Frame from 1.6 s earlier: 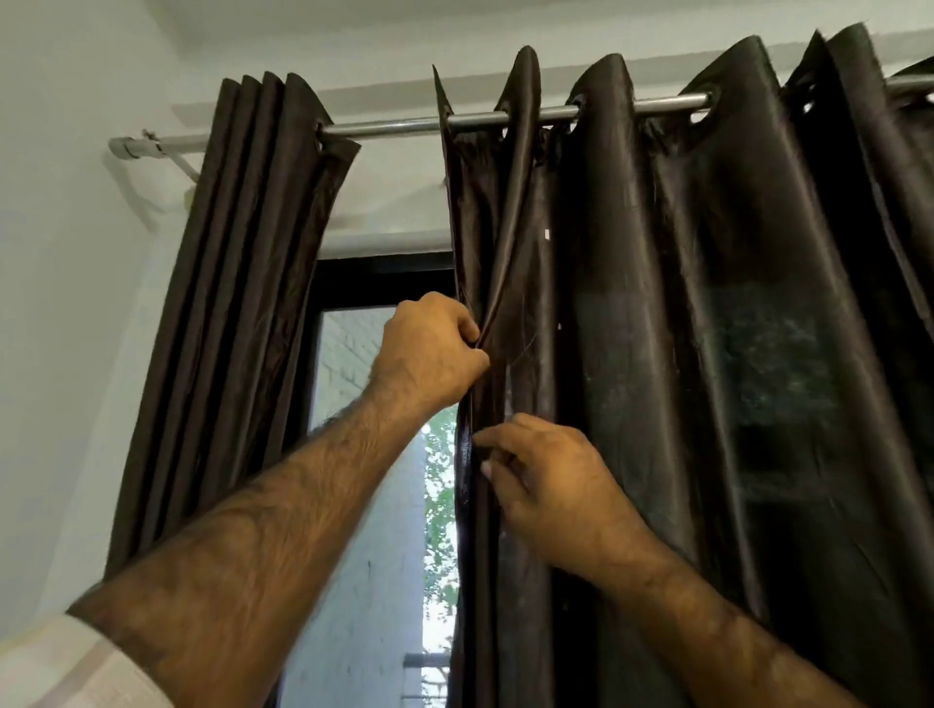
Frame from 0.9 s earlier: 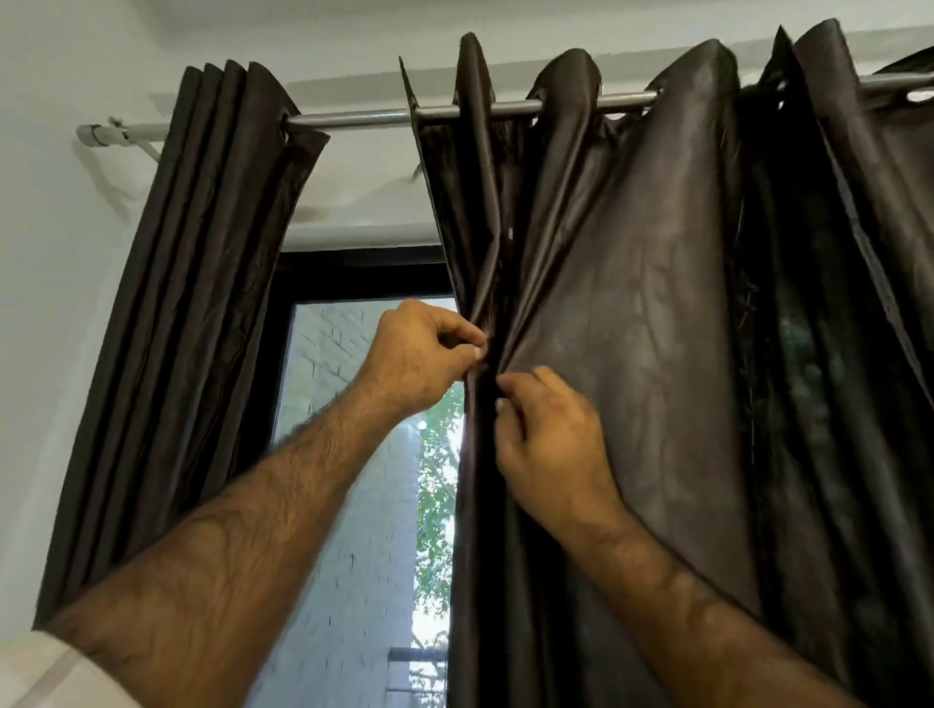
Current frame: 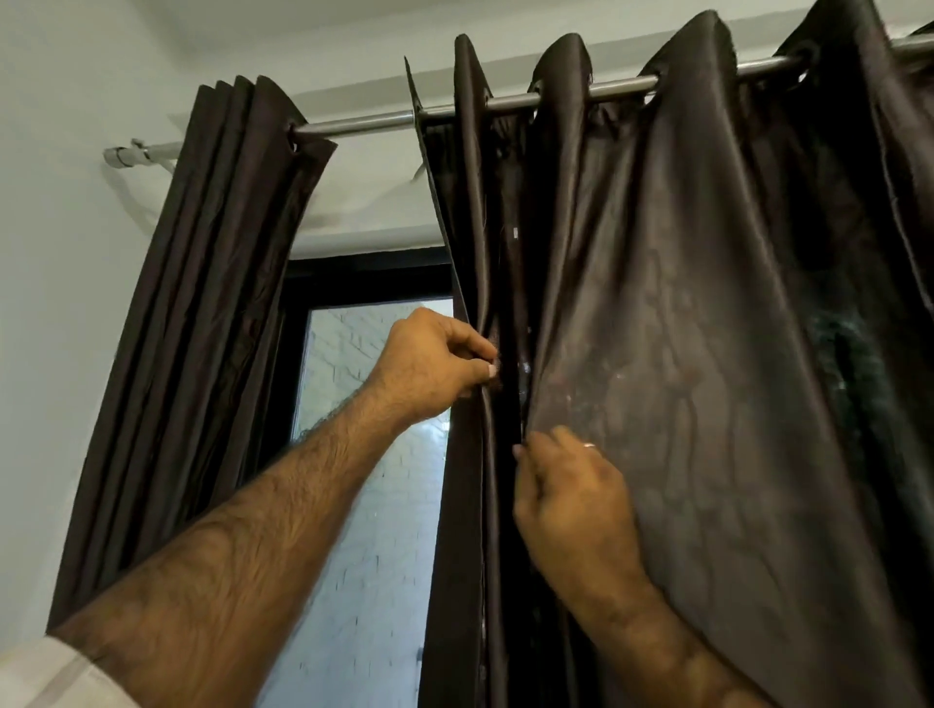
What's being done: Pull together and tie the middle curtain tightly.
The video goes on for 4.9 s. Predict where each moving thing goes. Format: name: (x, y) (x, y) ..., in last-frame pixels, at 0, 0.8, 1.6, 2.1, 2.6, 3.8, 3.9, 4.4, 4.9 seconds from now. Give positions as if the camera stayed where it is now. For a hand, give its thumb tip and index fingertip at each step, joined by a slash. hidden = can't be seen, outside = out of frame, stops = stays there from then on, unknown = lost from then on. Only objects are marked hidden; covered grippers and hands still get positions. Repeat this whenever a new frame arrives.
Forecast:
dark brown curtain with white header lining: (628, 380) (630, 369) (592, 352) (593, 358) (576, 371) (560, 388) (563, 377) (555, 363) (531, 344)
left hand: (488, 364)/(488, 353) (510, 348)/(500, 314) (517, 362)/(506, 351) (539, 363)/(522, 355) (537, 365)/(520, 363) (548, 385)/(525, 389) (554, 388)/(522, 387) (504, 243)/(513, 285) (421, 168)/(475, 222)
right hand: (530, 453)/(526, 468) (743, 343)/(819, 327) (537, 409)/(545, 423) (553, 454)/(550, 459) (644, 368)/(637, 380) (551, 513)/(560, 533) (587, 465)/(612, 509) (604, 311)/(590, 304) (605, 225)/(594, 228)

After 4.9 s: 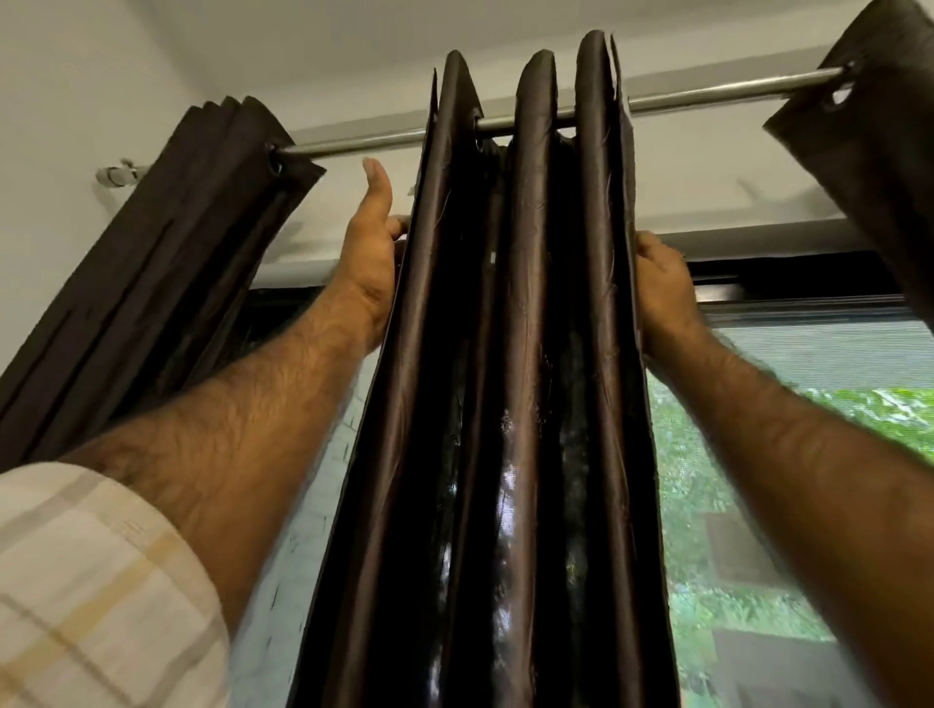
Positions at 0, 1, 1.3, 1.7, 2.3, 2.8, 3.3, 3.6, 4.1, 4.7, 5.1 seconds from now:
dark brown curtain with white header lining: (511, 387) (525, 397) (527, 450) (514, 501) outside outside outside outside outside outside outside
left hand: (378, 164)/(446, 235) (465, 201)/(504, 263) (484, 325)/(507, 361) (481, 554)/(480, 551) outside outside outside outside outside outside outside
right hand: (606, 245)/(593, 251) (592, 271)/(570, 263) (598, 328)/(559, 338) (548, 528)/(568, 488) outside outside outside unknown

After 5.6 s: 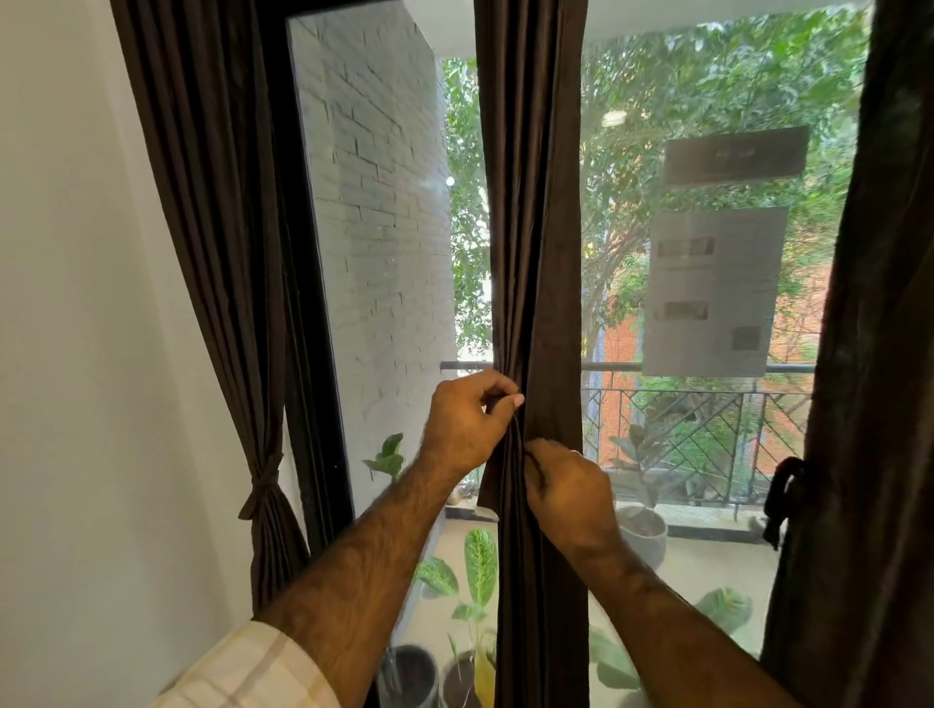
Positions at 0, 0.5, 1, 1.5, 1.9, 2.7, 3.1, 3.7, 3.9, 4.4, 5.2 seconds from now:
dark brown curtain with white header lining: (536, 343) (532, 352) (533, 338) (530, 341) (536, 350) (536, 366) (535, 358) (527, 373) (527, 378) (516, 380) (515, 376)
left hand: (520, 395)/(517, 392) (514, 392)/(493, 385) (512, 396)/(497, 396) (500, 395)/(480, 384) (518, 401)/(514, 381) (535, 400)/(508, 393) (514, 396)/(494, 398) (513, 398)/(501, 397) (517, 401)/(504, 400) (500, 401)/(481, 401) (513, 401)/(496, 413)
right hand: (529, 461)/(526, 455) (524, 461)/(517, 447) (562, 429)/(564, 422) (566, 420)/(571, 419) (520, 463)/(521, 443) (525, 483)/(520, 460) (569, 427)/(582, 405) (525, 475)/(518, 450) (526, 476)/(518, 450) (540, 428)/(548, 405) (541, 459)/(529, 435)

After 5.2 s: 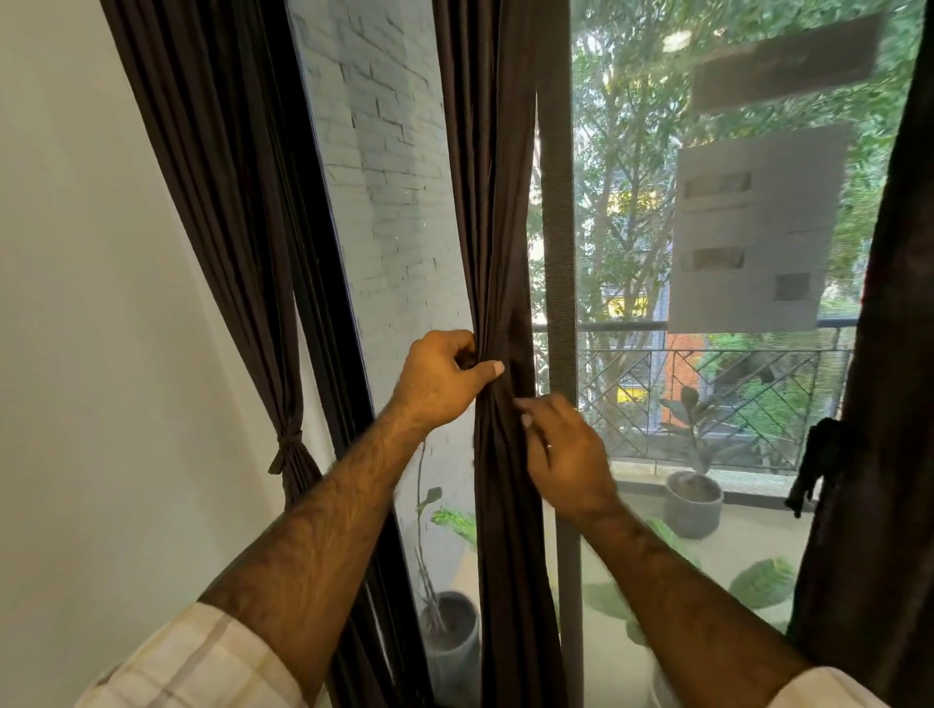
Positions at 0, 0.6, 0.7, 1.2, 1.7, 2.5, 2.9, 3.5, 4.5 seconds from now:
dark brown curtain with white header lining: (504, 336) (493, 338) (491, 338) (461, 336) (453, 329) (467, 332) (471, 324) (472, 310) (486, 306)
brown fabric tieback with white tips: (470, 437) (470, 437) (470, 437) (470, 437) (470, 437) (522, 411) (502, 409) (479, 406) (508, 357)
left hand: (500, 362)/(481, 374) (498, 365)/(486, 364) (498, 365)/(490, 364) (498, 364)/(480, 372) (489, 363)/(495, 364) (485, 357)/(466, 331) (492, 362)/(469, 347) (490, 376)/(503, 365) (520, 357)/(516, 356)
right hand: (533, 420)/(522, 396) (507, 423)/(508, 406) (504, 427)/(507, 402) (539, 403)/(538, 398) (535, 397)/(550, 365) (533, 383)/(527, 378) (540, 397)/(513, 373) (518, 402)/(506, 381) (533, 370)/(544, 333)

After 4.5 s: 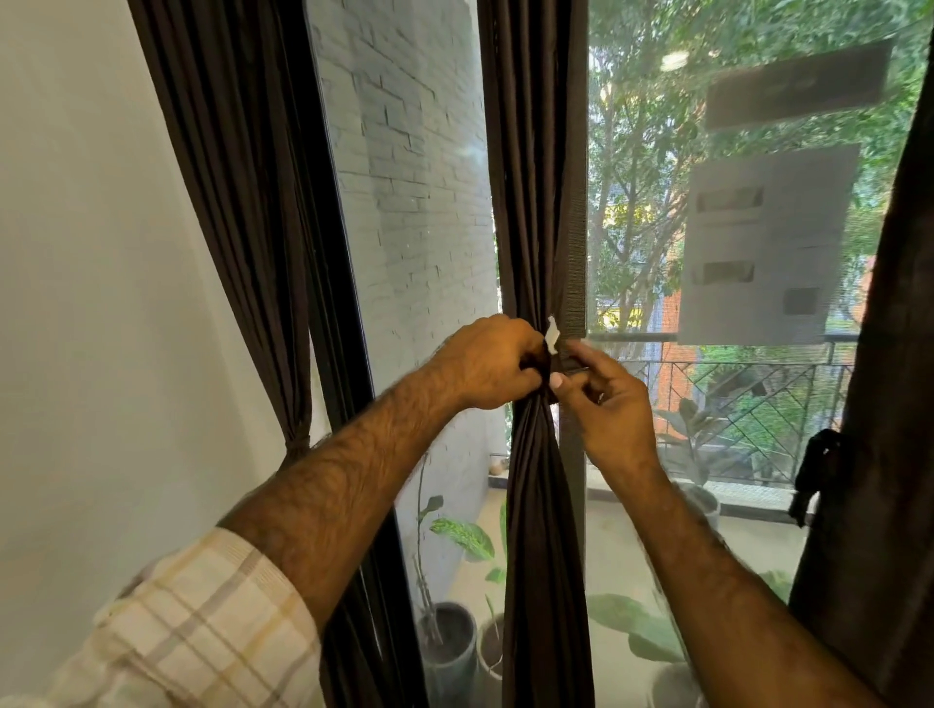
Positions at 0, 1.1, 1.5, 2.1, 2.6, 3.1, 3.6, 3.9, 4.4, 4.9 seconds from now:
dark brown curtain with white header lining: (534, 314) (549, 332) outside stops
brown fabric tieback with white tips: (546, 365) (548, 378) (540, 383) (518, 387) (508, 390) (508, 384) (553, 349) hidden hidden hidden
left hand: (541, 366)/(538, 364) (535, 380)/(539, 344) (530, 393)/(530, 374) (500, 383)/(494, 383) (487, 426)/(472, 397) (471, 419)/(470, 414) (545, 376)/(530, 383) (682, 313)/(662, 321) outside outside
right hand: (555, 379)/(566, 342) (561, 371)/(562, 365) (557, 366)/(562, 366) (540, 383)/(536, 367) (540, 350)/(546, 342) (552, 350)/(554, 345) (628, 361)/(635, 363) (791, 302)/(801, 307) outside outside

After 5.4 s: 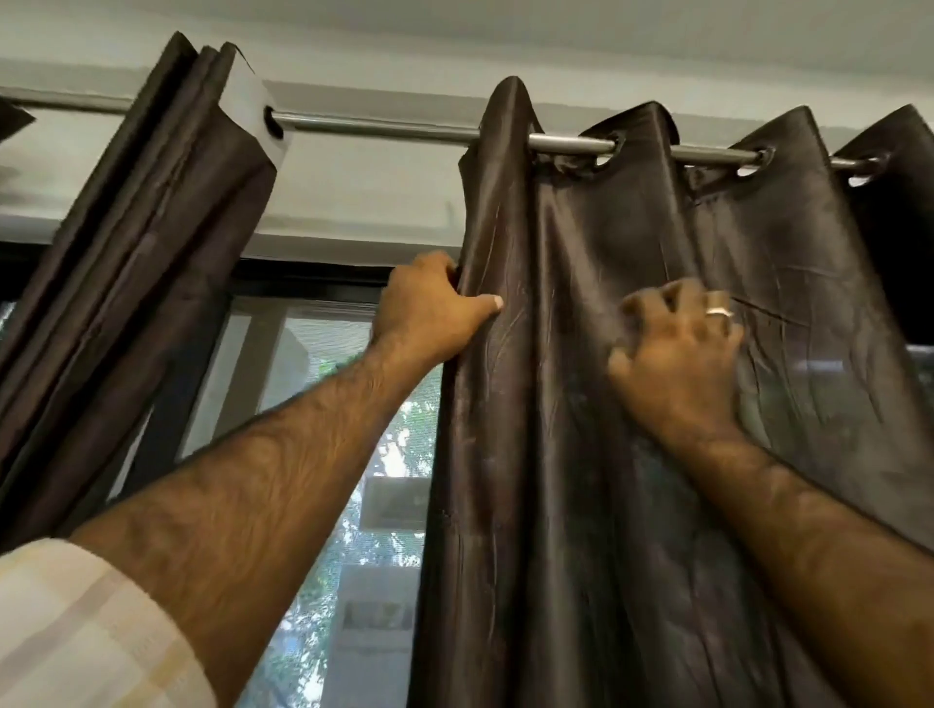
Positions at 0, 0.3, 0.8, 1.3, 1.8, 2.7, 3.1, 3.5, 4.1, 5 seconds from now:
glossy dark brown curtain: (657, 394) (723, 400) (777, 401) (685, 390) (801, 388) (596, 353) (589, 349) (583, 403) (630, 508) outside
left hand: (502, 294)/(467, 284) (481, 274)/(479, 274) (505, 244)/(491, 262) (509, 271)/(529, 255) (541, 236)/(528, 233) (500, 92)/(499, 143) (511, 101)/(529, 179) (543, 234)/(557, 299) (504, 420)/(526, 449) outside
right hand: (618, 348)/(637, 318) (629, 320)/(652, 286) (692, 269)/(731, 249) (603, 294)/(581, 276) (742, 264)/(791, 229) (655, 148)/(617, 162) (653, 155)/(585, 188) (617, 252)/(568, 276) (726, 405)/(675, 406) outside

